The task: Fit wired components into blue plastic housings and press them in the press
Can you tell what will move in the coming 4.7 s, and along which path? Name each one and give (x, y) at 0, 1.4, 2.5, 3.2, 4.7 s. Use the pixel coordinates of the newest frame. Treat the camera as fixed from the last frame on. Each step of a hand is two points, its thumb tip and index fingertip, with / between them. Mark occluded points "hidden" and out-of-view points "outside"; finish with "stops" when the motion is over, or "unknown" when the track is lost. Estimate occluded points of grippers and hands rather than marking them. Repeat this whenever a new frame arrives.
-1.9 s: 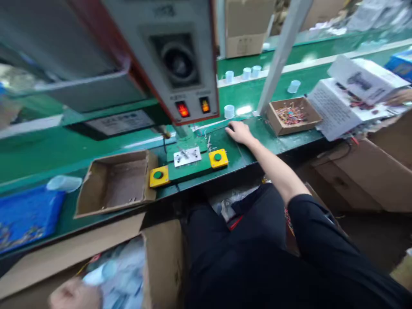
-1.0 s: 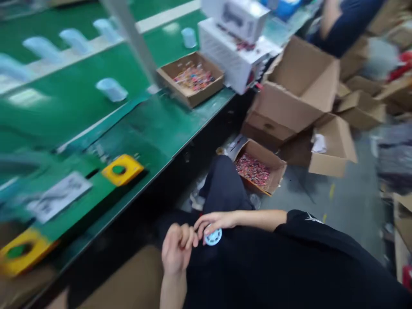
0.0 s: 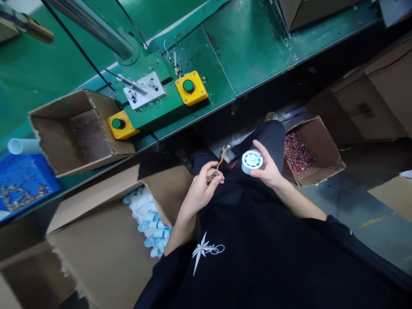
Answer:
light blue plastic housing: (252, 161) (246, 168) (244, 168) (239, 172) (96, 64)
small wired component: (218, 169) (231, 172) (229, 176) hidden hidden
left hand: (219, 175)/(220, 163) (228, 181)/(233, 171) (229, 180)/(234, 176) (239, 171)/(239, 172) (114, 145)/(116, 145)
right hand: (251, 172)/(251, 140) (236, 172)/(242, 161) (235, 170)/(241, 159) (234, 171)/(232, 164) (101, 79)/(79, 33)

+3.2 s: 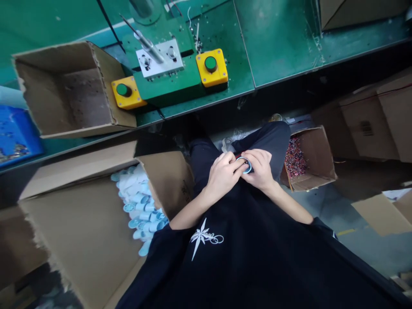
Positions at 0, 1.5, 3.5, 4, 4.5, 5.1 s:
light blue plastic housing: (245, 166) (118, 10) (123, 15) stops
left hand: (245, 165)/(244, 166) (115, 115)/(116, 115) unknown
right hand: (240, 164)/(240, 157) (118, 31)/outside (205, 79)/(212, 71) (210, 71)/(212, 66) (212, 70)/(212, 65) (208, 72)/(211, 69)

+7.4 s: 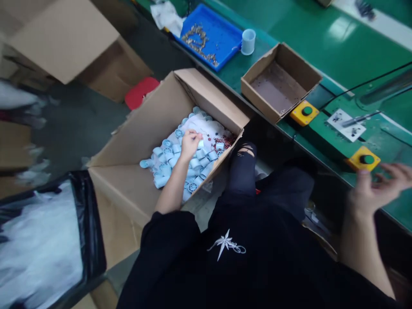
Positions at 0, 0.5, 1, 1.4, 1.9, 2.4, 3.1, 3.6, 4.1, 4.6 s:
light blue plastic housing: (198, 142) (266, 216) (283, 228) (303, 226) (303, 206) (302, 206) (299, 203) (288, 203) (279, 202) (297, 188)
small wired component: hidden hidden (272, 204) (275, 197) (285, 208) (284, 215) (283, 211) hidden hidden hidden
left hand: (202, 136)/(203, 142) (263, 200)/(256, 208) (276, 203)/(273, 197) (273, 198)/(271, 196) (280, 215)/(293, 209) (284, 219)/(292, 215) (284, 216)/(291, 212) (288, 205)/(289, 202) (284, 202)/(283, 186) (292, 186)/(288, 159)

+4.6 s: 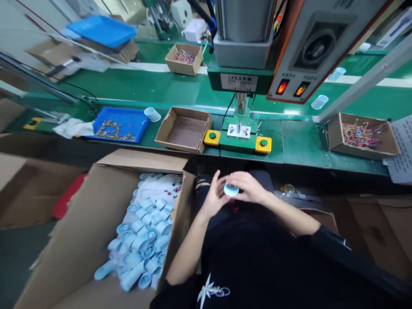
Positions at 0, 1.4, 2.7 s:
light blue plastic housing: (231, 189) (240, 121) (240, 121)
left hand: (227, 190)/(219, 171) (198, 141)/(201, 143) (217, 134)/(216, 138)
right hand: (229, 196)/(225, 180) (232, 126)/(242, 115) (262, 147)/(261, 145)

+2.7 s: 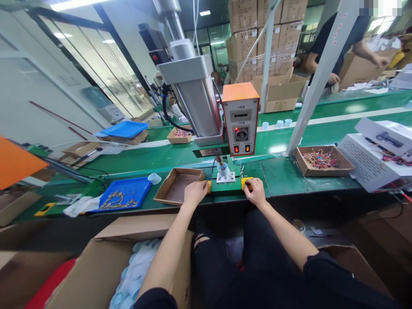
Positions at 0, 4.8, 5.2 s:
light blue plastic housing: hidden (227, 283) (233, 269)
left hand: (206, 184)/(207, 187) (197, 282)/(202, 276) (235, 284)/(224, 252)
right hand: (245, 186)/(244, 185) (211, 276)/(219, 281) unknown

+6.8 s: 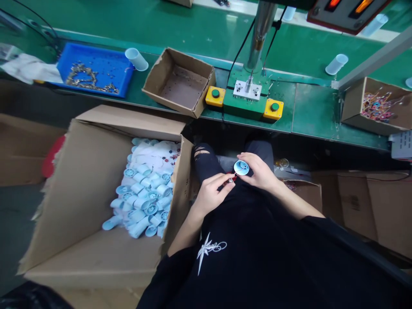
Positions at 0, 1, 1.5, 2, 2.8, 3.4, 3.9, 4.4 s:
light blue plastic housing: (241, 168) (237, 173) (237, 172) (234, 176) (232, 174) (261, 72) (256, 70) (254, 79)
left hand: (233, 183)/(236, 177) (238, 175)/(240, 171) (237, 179)/(242, 175) (235, 173)/(235, 172) (235, 175)/(230, 160) (203, 180)/(200, 169) (194, 157)/(196, 149) unknown
right hand: (238, 175)/(235, 159) (235, 178)/(230, 166) (235, 177)/(229, 165) (233, 179)/(226, 168) (231, 185)/(225, 176) (250, 76)/(266, 56) (243, 72)/(258, 54) (259, 90)/(268, 75)

